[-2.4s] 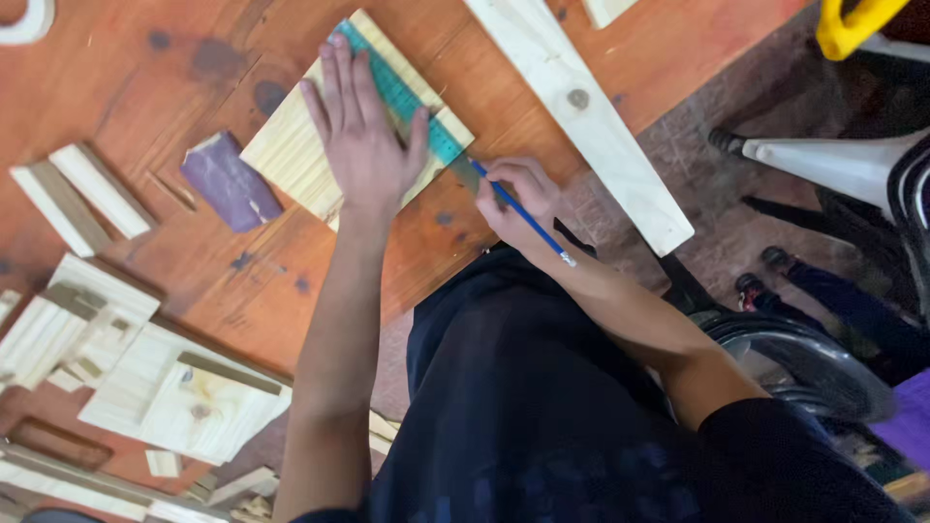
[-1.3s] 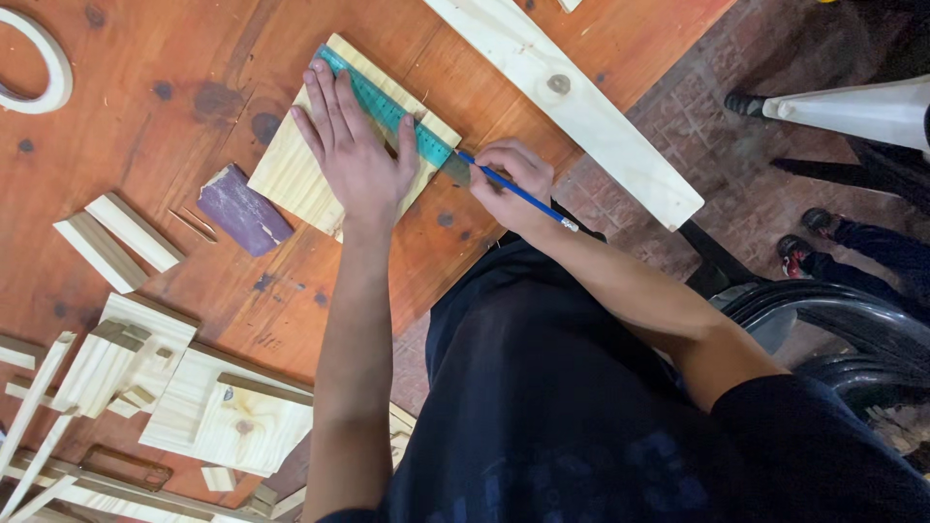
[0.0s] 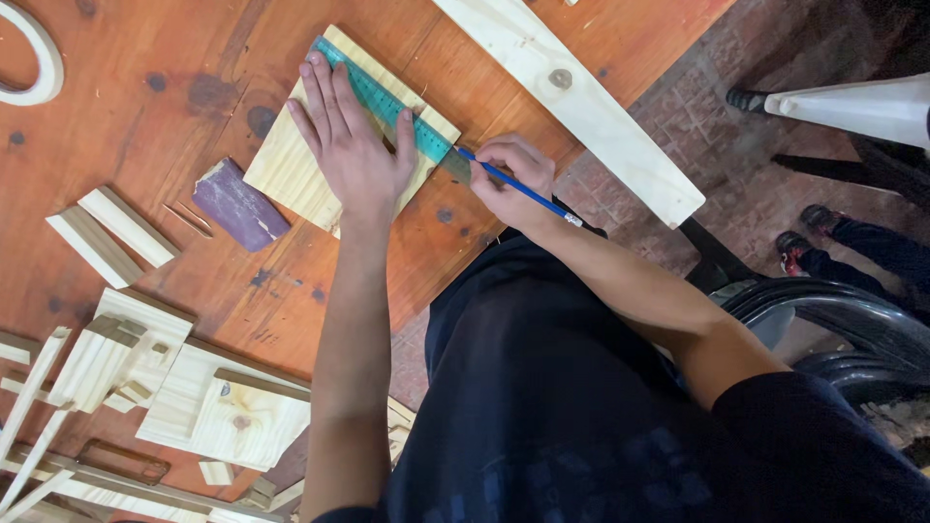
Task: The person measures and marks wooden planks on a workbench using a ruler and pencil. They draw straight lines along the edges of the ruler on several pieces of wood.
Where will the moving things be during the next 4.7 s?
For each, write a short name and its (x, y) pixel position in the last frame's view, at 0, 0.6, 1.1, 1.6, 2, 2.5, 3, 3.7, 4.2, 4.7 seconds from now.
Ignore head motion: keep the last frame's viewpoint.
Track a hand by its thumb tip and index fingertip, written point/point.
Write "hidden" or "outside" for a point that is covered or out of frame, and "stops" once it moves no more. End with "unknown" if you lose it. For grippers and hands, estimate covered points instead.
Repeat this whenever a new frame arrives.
blue pencil: (517, 186) (517, 186) (519, 186) (500, 91) (481, 82) (483, 88) (483, 83) (481, 93) stops
right hand: (474, 159)/(479, 162) (472, 158)/(478, 163) (475, 158)/(480, 163) (428, 83)/(433, 78) (413, 90)/(411, 90) (411, 89)/(409, 91) (411, 82)/(412, 85) (411, 85)/(411, 86) (416, 87)/(413, 87) (417, 90)/(415, 87)

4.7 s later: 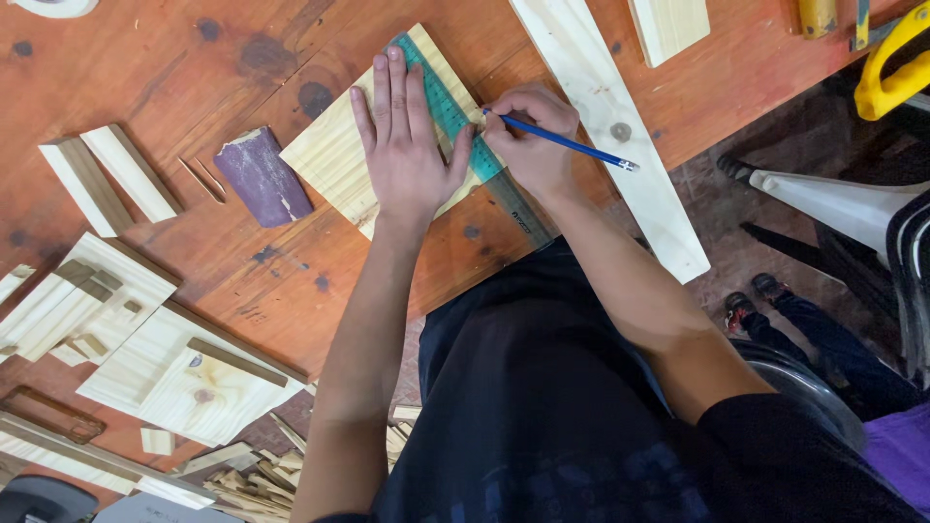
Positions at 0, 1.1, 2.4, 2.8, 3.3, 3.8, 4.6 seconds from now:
green transparent ruler: (471, 141) (474, 147) (396, 150) (348, 222) (420, 192) (426, 183) (444, 182)
blue pencil: (561, 139) (575, 165) (484, 232) (442, 251) (425, 244) (407, 239) (420, 236)
left hand: (474, 119)/(415, 64) (471, 122)/(416, 65) (418, 213)/(384, 187) (356, 238)/(321, 230) (360, 239)/(333, 237) (362, 242)/(347, 230) (369, 230)/(364, 227)
right hand: (493, 113)/(494, 111) (536, 113)/(514, 102) (459, 213)/(480, 202) (415, 248)/(421, 230) (397, 230)/(394, 225) (389, 223)/(388, 225) (401, 221)/(404, 216)

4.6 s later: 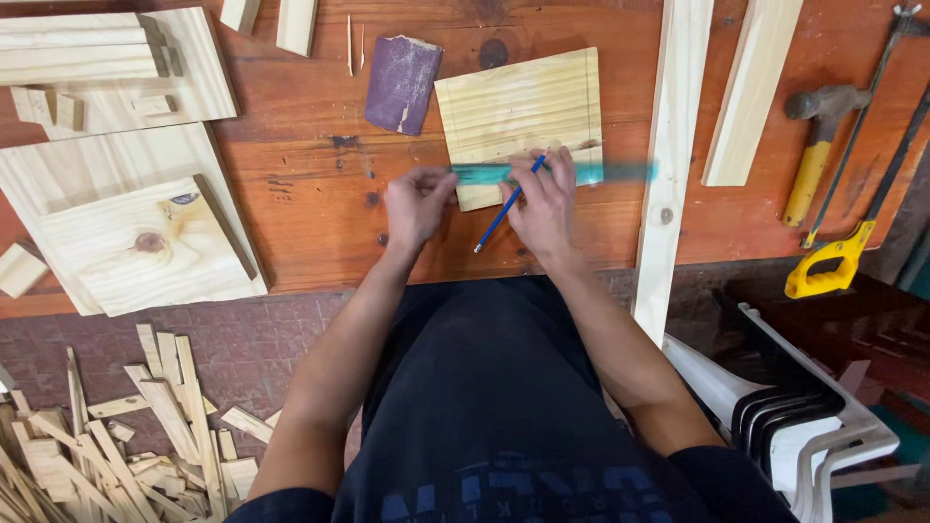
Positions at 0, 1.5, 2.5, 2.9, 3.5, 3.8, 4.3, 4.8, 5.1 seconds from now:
green transparent ruler: (552, 173) (454, 178) stops
blue pencil: (510, 202) (472, 208) (481, 220) stops
left hand: (456, 178)/(449, 174) (434, 91)/(439, 72) (449, 105)/(440, 67) stops
right hand: (502, 182)/(510, 179) (445, 197)/(470, 187) (458, 208)/(476, 201) stops

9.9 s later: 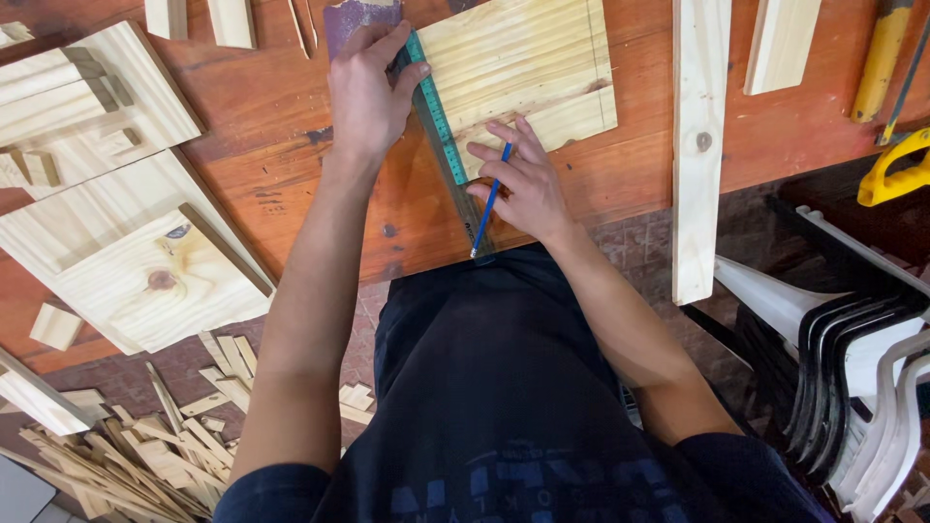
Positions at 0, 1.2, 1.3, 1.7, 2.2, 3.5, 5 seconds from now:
green transparent ruler: (448, 148) (443, 182) (437, 185) stops
blue pencil: (491, 198) (574, 139) (566, 100) (518, 124) (514, 125) (517, 127) (521, 136)
left hand: (423, 65)/(405, 21) (374, 114)/(364, 95) (402, 119)/(384, 109) (445, 139)/(422, 115) stops
right hand: (464, 184)/(484, 179) (542, 113)/(494, 117) (500, 98)/(478, 99) (448, 120)/(448, 121) stops

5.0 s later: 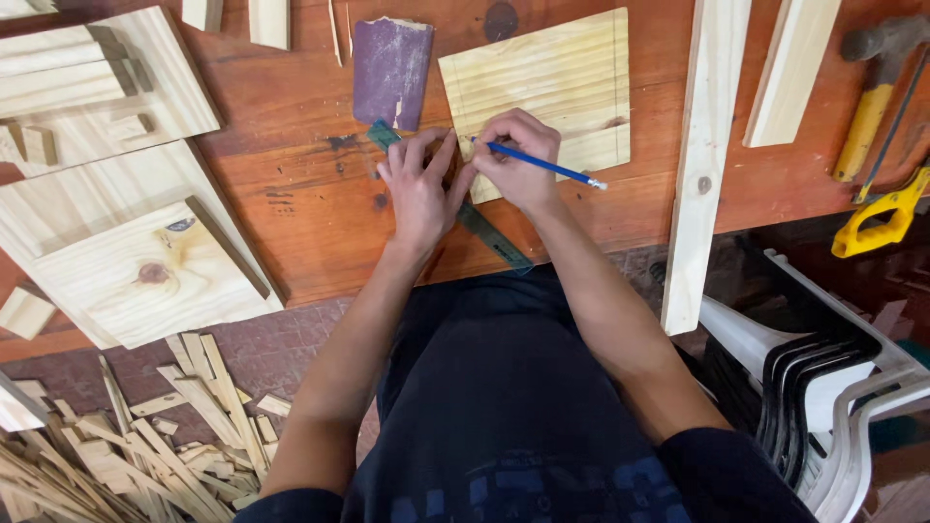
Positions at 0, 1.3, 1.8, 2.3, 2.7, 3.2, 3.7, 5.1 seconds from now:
green transparent ruler: (452, 199) (447, 202) (448, 210) (462, 223) (495, 216) (637, 171) (655, 138) outside
blue pencil: (541, 163) (538, 96) (536, 100) (536, 100) (536, 100) (536, 100) (530, 71) outside
left hand: (477, 162)/(455, 139) (451, 209)/(446, 196) (445, 222)/(441, 202) (421, 215)/(417, 210) (429, 205)/(421, 195) (536, 111)/(534, 97) (579, 125)/(554, 119) (583, 12)/(577, 21)
right hand: (476, 138)/(484, 140) (527, 149)/(549, 138) (481, 231)/(493, 218) (500, 235)/(501, 233) (572, 233)/(574, 228) (715, 228)/(713, 215) (647, 151)/(642, 137) (685, 24)/(689, 5)

